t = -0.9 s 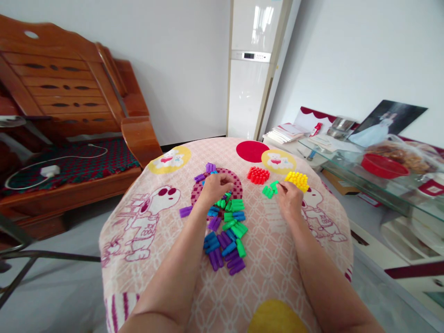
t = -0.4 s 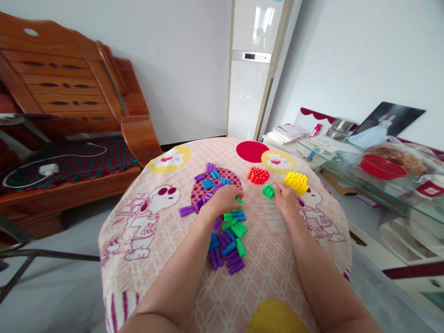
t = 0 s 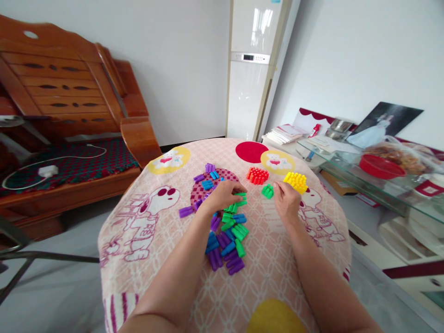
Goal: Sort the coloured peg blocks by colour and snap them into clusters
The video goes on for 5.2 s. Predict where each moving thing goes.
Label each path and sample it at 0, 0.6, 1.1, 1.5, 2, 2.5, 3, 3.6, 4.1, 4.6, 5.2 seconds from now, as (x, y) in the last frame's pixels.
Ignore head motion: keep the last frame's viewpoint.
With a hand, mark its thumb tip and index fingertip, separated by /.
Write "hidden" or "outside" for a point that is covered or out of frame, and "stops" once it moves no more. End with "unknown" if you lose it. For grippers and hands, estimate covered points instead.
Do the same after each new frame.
green peg block: (241, 198) (264, 186) (263, 193) (262, 195) hidden hidden hidden hidden hidden hidden hidden
green peg block: (232, 208) (232, 208) (232, 208) (232, 206) (244, 200) (262, 186) (259, 195) (261, 195) hidden hidden hidden
green peg block: (219, 205) (219, 205) (219, 205) (219, 205) (219, 205) (219, 205) (220, 206) (219, 200) (231, 196) (246, 207) (274, 196)
left hand: (241, 200)/(247, 195) (229, 194)/(236, 191) (216, 199)/(225, 196) (228, 204)/(235, 202) (240, 207)/(245, 199) (226, 201)/(234, 191) (216, 208)/(221, 204) (214, 204)/(220, 201) (227, 192)/(234, 192) (248, 197)/(249, 196) (221, 178)/(221, 177)
right hand: (275, 184)/(271, 185) (268, 190)/(268, 190) (266, 194)/(266, 194) (264, 191)/(262, 193) (256, 194)/(254, 201) (267, 188)/(267, 188) (261, 196)/(262, 200) (264, 198)/(265, 197) (248, 199)/(246, 202) (252, 205)/(251, 204) (278, 199)/(276, 198)

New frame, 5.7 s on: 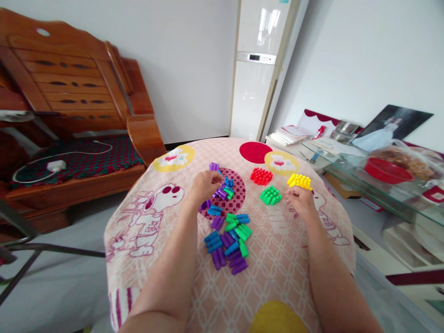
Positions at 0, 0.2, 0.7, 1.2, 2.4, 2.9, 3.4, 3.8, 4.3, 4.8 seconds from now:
green peg block: (228, 192) (229, 193) (248, 189) (259, 190) hidden hidden hidden hidden hidden hidden
green peg block: (232, 219) (232, 219) (232, 219) (232, 219) (232, 219) (268, 189) (278, 193) (276, 193) hidden hidden
green peg block: (243, 232) (243, 232) (243, 232) (243, 232) (243, 232) (243, 232) (243, 232) (243, 232) (245, 228) (264, 198)
left hand: (219, 185)/(224, 182) (225, 194)/(231, 191) (246, 190)/(248, 186) (253, 195)/(253, 190) (228, 176)/(228, 173) stops
right hand: (287, 196)/(285, 195) (289, 193)/(286, 193) (263, 195)/(261, 193) (266, 190)/(265, 188) (243, 209)/(240, 207) (272, 192)/(269, 188) (283, 189)/(282, 189) (280, 188)/(277, 192) (245, 231)/(245, 234) (269, 203)/(265, 201)

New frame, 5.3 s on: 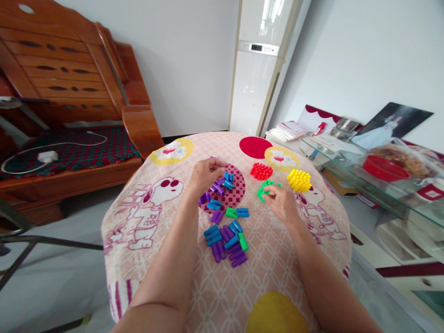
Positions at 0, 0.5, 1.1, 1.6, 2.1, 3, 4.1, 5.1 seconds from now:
green peg block: (231, 213) (229, 211) (258, 184) hidden hidden hidden hidden hidden
green peg block: (243, 241) (243, 241) (243, 241) (243, 241) (243, 241) (270, 197) hidden hidden
bunch of purple and blue peg blocks: (219, 188) (219, 188) (219, 188) (219, 188) (219, 188) (219, 188) (212, 181) (212, 207)
left hand: (225, 171)/(225, 167) (225, 170)/(226, 167) (224, 170)/(224, 167) (224, 170)/(224, 167) (222, 169)/(222, 166) (203, 163)/(202, 161) (200, 178)/(204, 169) (204, 180)/(212, 177)
right hand: (263, 196)/(260, 194) (235, 215)/(229, 212) (260, 182)/(261, 186) (260, 183)/(261, 188) (239, 243)/(246, 239) (274, 200)/(271, 197) (212, 159)/(210, 155) (235, 196)/(227, 194)

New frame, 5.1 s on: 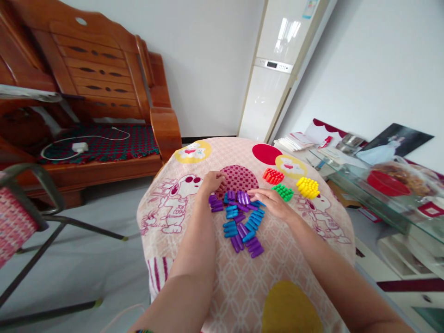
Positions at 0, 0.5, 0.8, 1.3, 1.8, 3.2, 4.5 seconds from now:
purple peg block: (243, 198) (245, 196) (288, 200) (313, 204) (313, 208) (319, 208) (319, 208)
blue peg block: hidden hidden (263, 198) (263, 198) (263, 198) (290, 204) (278, 212)
left hand: (223, 179)/(229, 177) (221, 178)/(226, 177) (222, 179)/(226, 178) (221, 180)/(225, 179) (248, 181)/(250, 179) (286, 208)/(287, 206) (267, 197)/(263, 201)
right hand: (254, 194)/(245, 192) (245, 200)/(241, 196) (291, 202)/(288, 198) (318, 204)/(314, 202) (318, 202)/(318, 201) (291, 208)/(286, 198) (283, 212)/(278, 206)

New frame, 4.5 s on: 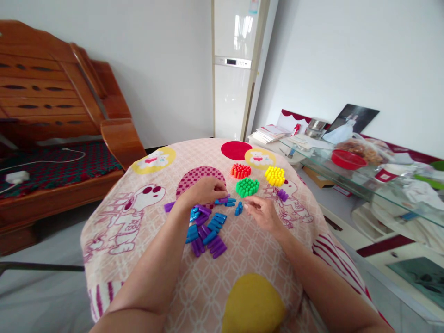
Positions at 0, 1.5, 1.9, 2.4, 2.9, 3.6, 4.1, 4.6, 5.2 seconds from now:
purple peg block: (222, 201) (285, 193) (285, 194) hidden hidden hidden hidden hidden hidden
purple peg block: (205, 197) (205, 197) (205, 197) (219, 190) (248, 201) (294, 194) (291, 197) (286, 197) hidden
purple peg block: hidden hidden hidden (204, 197) (204, 197) (204, 197) (204, 197) (204, 197) (222, 194)
left hand: (227, 195)/(224, 199) (200, 190)/(202, 189) (197, 195)/(200, 195) (219, 186)/(220, 184) (248, 200)/(248, 199) (232, 181)/(231, 180) (225, 176)/(224, 176) (206, 183)/(207, 181) (222, 192)/(223, 189)
right hand: (245, 206)/(242, 202) (289, 189)/(287, 192) (293, 186)/(291, 192) (253, 199)/(250, 200) (250, 205)/(247, 201) (290, 198)/(294, 199) (287, 201)/(288, 200) (285, 195)/(289, 189) (258, 199)/(256, 197)

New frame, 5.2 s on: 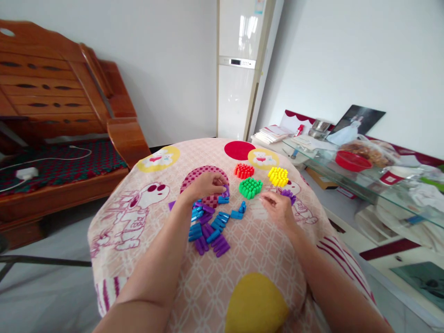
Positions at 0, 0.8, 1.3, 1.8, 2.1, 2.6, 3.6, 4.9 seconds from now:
purple peg block: (226, 193) (286, 192) (282, 196) hidden hidden hidden hidden hidden
purple peg block: hidden hidden (208, 209) (207, 207) (207, 206) (236, 198) (287, 195) (288, 200)
purple peg block: hidden hidden hidden hidden (203, 207) (235, 190) (240, 187) (284, 189)
left hand: (225, 192)/(227, 188) (245, 190)/(246, 184) (214, 188)/(217, 186) (212, 214)/(217, 205) (217, 201)/(217, 200) (241, 182)/(237, 187) (243, 184)/(239, 183) (247, 190)/(245, 186)
right hand: (262, 199)/(260, 197) (289, 188)/(286, 185) (284, 193)/(281, 194) (273, 193)/(270, 196) (268, 196)/(265, 200) (243, 211)/(245, 195) (293, 199)/(290, 200) (290, 186)/(289, 183)

